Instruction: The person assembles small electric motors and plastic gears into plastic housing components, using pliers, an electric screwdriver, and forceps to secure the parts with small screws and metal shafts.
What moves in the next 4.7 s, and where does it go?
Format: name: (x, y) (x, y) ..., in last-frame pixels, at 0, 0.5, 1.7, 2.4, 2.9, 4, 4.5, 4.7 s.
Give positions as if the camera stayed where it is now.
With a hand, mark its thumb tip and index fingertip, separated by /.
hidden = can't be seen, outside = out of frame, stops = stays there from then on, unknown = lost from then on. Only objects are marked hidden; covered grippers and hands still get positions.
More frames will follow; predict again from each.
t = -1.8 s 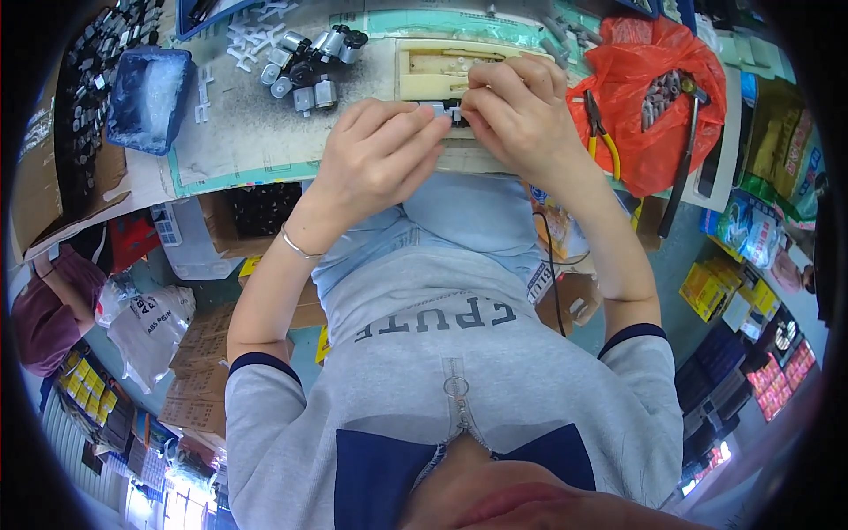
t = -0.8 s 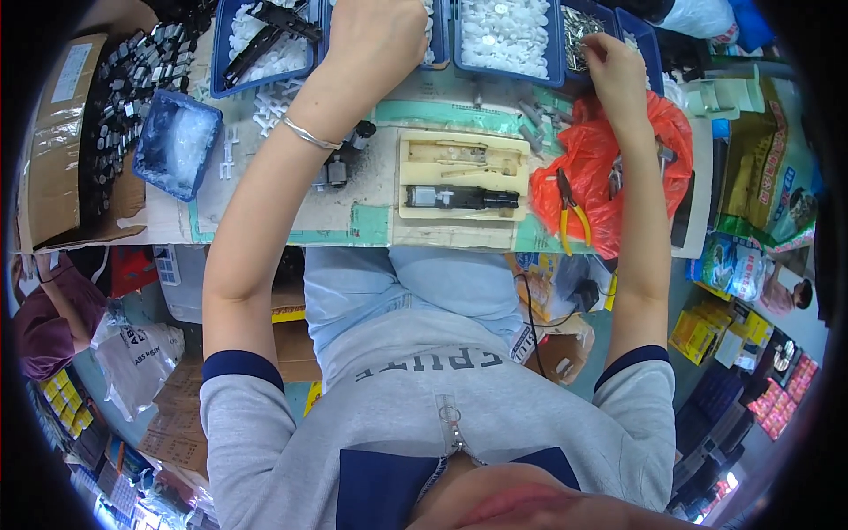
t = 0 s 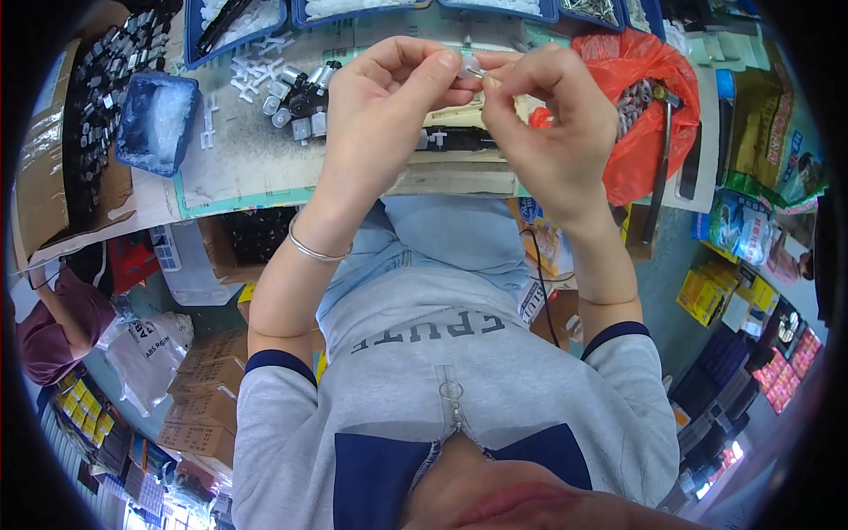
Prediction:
white plastic gear: (468, 66) (465, 158) (439, 139) stops
thin metal shaft: (481, 74) (472, 160) (449, 140) hidden hidden hidden hidden hidden
white plastic gear: hidden hidden hidden hidden hidden (459, 83) (458, 141) (467, 171)
thin metal shaft: hidden hidden hidden hidden hidden (480, 95) (465, 146) (473, 175)
left hand: (448, 55)/(456, 55) (458, 170)/(444, 119) (430, 174)/(430, 141) (218, 6)/(215, 2) outside/(226, 1) (435, 91)/(449, 62) (453, 153)/(441, 83) (464, 184)/(466, 114)
right hand: (486, 89)/(503, 76) (489, 162)/(483, 146) (550, 73)/(550, 51) outside outside (483, 111)/(521, 127) (482, 154)/(480, 135) (485, 183)/(486, 172)

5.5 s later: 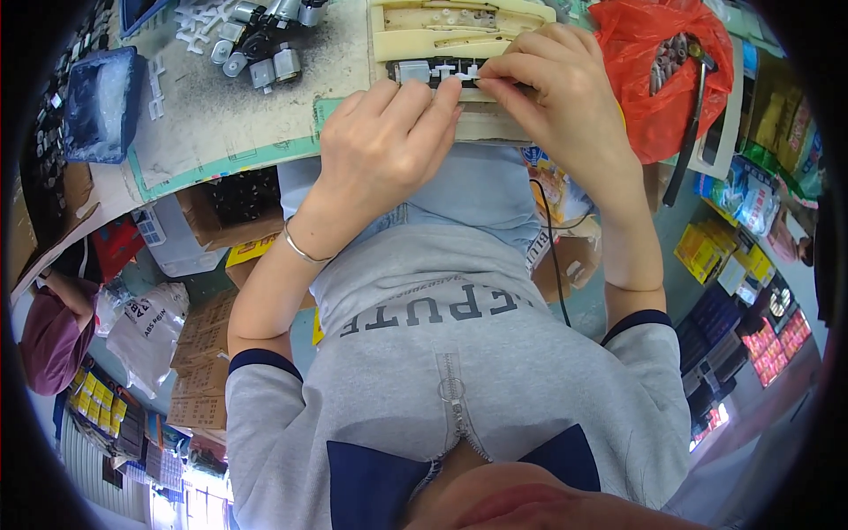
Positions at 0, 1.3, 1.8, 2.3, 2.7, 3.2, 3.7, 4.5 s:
left hand: (444, 112)/(453, 89) (286, 103)/(283, 64) (192, 82)/(167, 73) (176, 92)/(166, 79) (190, 88)/(186, 75) (190, 63)/(160, 54) (146, 147)/(138, 136) (96, 118)/(95, 109)
right hand: (494, 83)/(499, 75) (487, 40)/(488, 29) (610, 198)/(616, 186) outside (613, 2)/outside (539, 10)/outside (514, 3)/outside outside

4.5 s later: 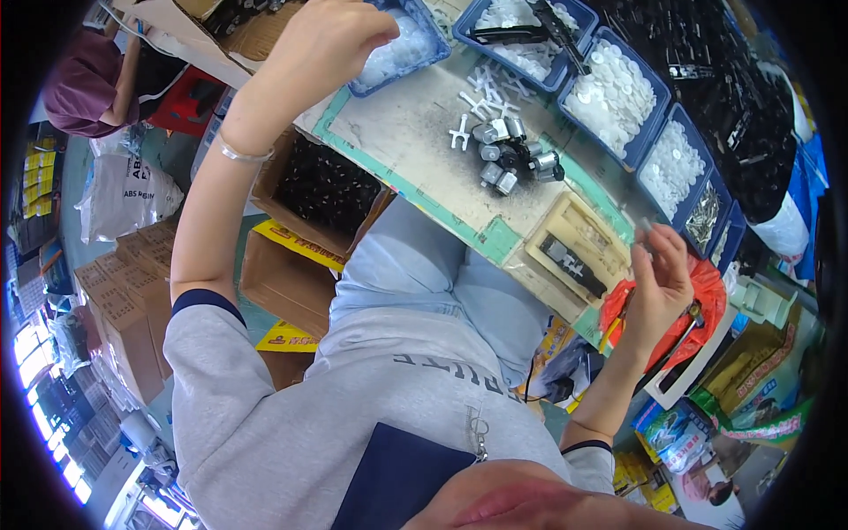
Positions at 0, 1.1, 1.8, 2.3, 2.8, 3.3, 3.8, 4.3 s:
gray plastic sleeve: (644, 232) (612, 265) (591, 284) (593, 283) (602, 288) (602, 288) hidden hidden
white plastic geared spindle: hidden (595, 247) (580, 272) (581, 271) (593, 278) (593, 278) (593, 278) hidden
black plastic housing cover: (559, 36) hidden hidden hidden (559, 41) (626, 168) (610, 201) (589, 275)
left hand: (382, 42)/(389, 37) (575, 237)/(584, 223) (547, 273)/(567, 267) (554, 276)/(579, 263) (528, 30)/(545, 11) (628, 174)/(623, 172) (612, 209)/(616, 181) (563, 269)/(592, 263)
right hand: (633, 251)/(650, 230) (587, 286)/(612, 260) (580, 303)/(594, 289) (587, 299)/(603, 286) (609, 293)/(619, 285) (622, 254)/(634, 225) (613, 290)/(641, 274) (688, 312)/(699, 312)

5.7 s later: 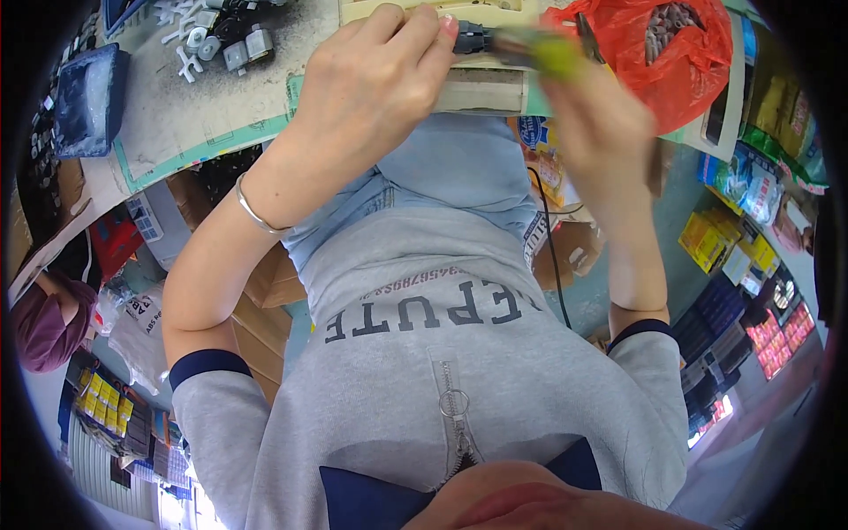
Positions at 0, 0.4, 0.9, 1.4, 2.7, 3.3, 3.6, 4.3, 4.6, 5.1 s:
black plastic housing base: (466, 44) (466, 44) (466, 44) (466, 44) (436, 21) (440, 36) (462, 12) (323, 173) (256, 195) hidden
black plastic housing cover: (466, 36) (471, 37) (441, 37) (425, 33) (432, 2) (443, 22) outside (316, 170) (254, 193) hidden
small hammer: (563, 64) (548, 18) outside (443, 6) (701, 80) stops
yellow-handled pliers: (588, 40) hidden hidden hidden (584, 67) (576, 82) (547, 67) (571, 103) (589, 49) (590, 50)
left hand: (435, 59)/(452, 26) (431, 62)/(454, 26) (442, 115)/(452, 81) (452, 127)/(462, 88) (450, 36)/outside (477, 31)/outside (465, 13)/outside (358, 192)/(369, 173) (265, 203)/(264, 191) (268, 185)/(267, 180)
right hand: (546, 79)/(545, 48) (532, 32)/(529, 22) (463, 24)/(462, 12) (424, 54)/(412, 11) (578, 103)/(593, 95) (562, 125)/(568, 132) (520, 124)/(526, 127) (549, 135)/(570, 130) (584, 78)/(604, 78) unknown

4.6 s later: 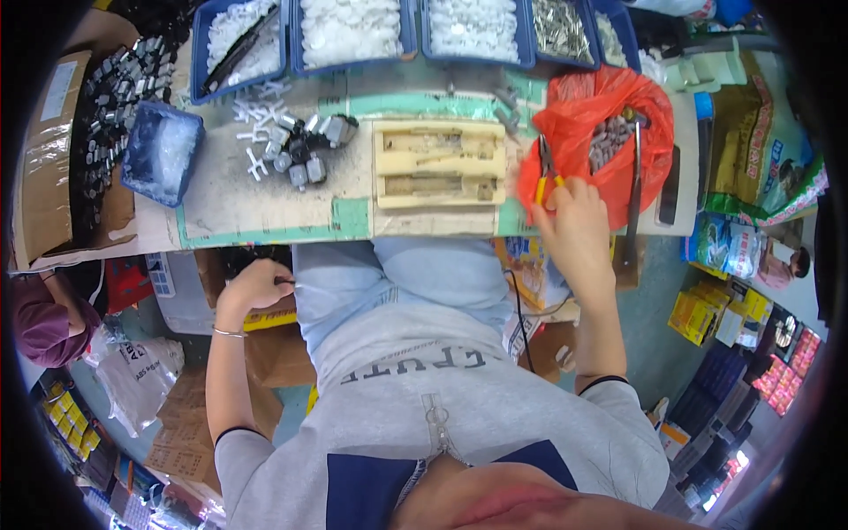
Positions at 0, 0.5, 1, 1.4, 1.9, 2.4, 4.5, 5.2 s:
black plastic housing base: hidden hidden outside (453, 13) (443, 178) (441, 185) stops
small silver motor: (338, 129) (338, 129) (338, 129) (338, 129) (338, 127) (339, 125) (399, 186) (399, 186)
left hand: (288, 290)/(287, 280) (284, 276)/(283, 271) (294, 267)/(289, 259) (317, 213)/(310, 183) (349, 130)/(347, 116) (343, 129)/(341, 111) (392, 133)/(385, 137) (472, 185)/(481, 173)
right hand: (543, 201)/(559, 197) outside outside (462, 36)/(441, 13) (434, 222)/(418, 189) (402, 170)/(401, 137) (522, 61)/(524, 54) (501, 148)/(458, 148)

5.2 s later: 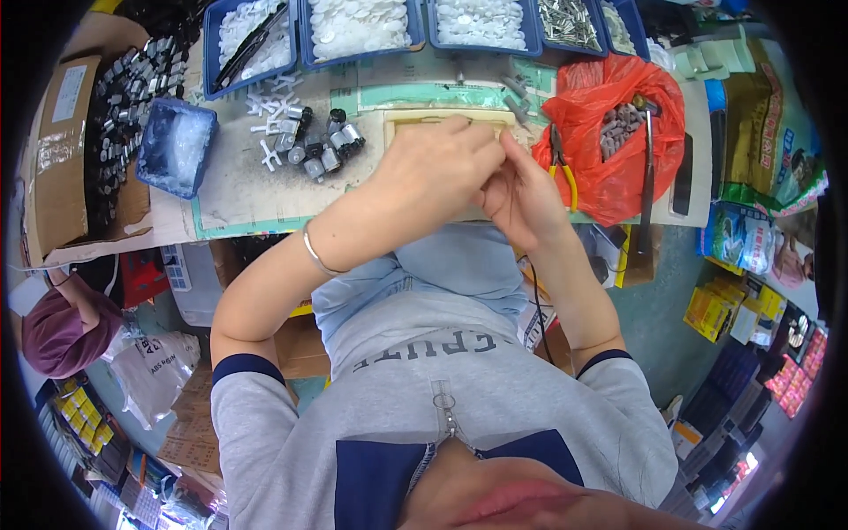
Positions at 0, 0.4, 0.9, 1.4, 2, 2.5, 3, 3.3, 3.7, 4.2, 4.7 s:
white plastic gear: hidden hidden hidden hidden hidden hidden hidden hidden (505, 51) (480, 95) (452, 194)
thin metal shaft: hidden hidden hidden hidden hidden (549, 21) (525, 25) (527, 35) (517, 49) (492, 89) (456, 196)
left hand: (482, 171)/(490, 159) (468, 60)/(469, 57) (468, 1)/outside (494, 12)/(489, 8) (507, 22)/(505, 19) (486, 0)/outside (446, 6)/(444, 4) (454, 2)/(449, 1) (492, 60)/(491, 41) (467, 108)/(473, 90) (437, 217)/(443, 198)
right hand: (510, 134)/(468, 135) (552, 239)/(537, 240) (535, 257)/(542, 247) (557, 24)/(557, 7) (571, 10)/(565, 8) (556, 31)/(558, 30) (532, 27)/(543, 29) (533, 39)/(546, 43) (535, 51)/(562, 57) (510, 99)/(540, 105) (466, 195)/(470, 179)

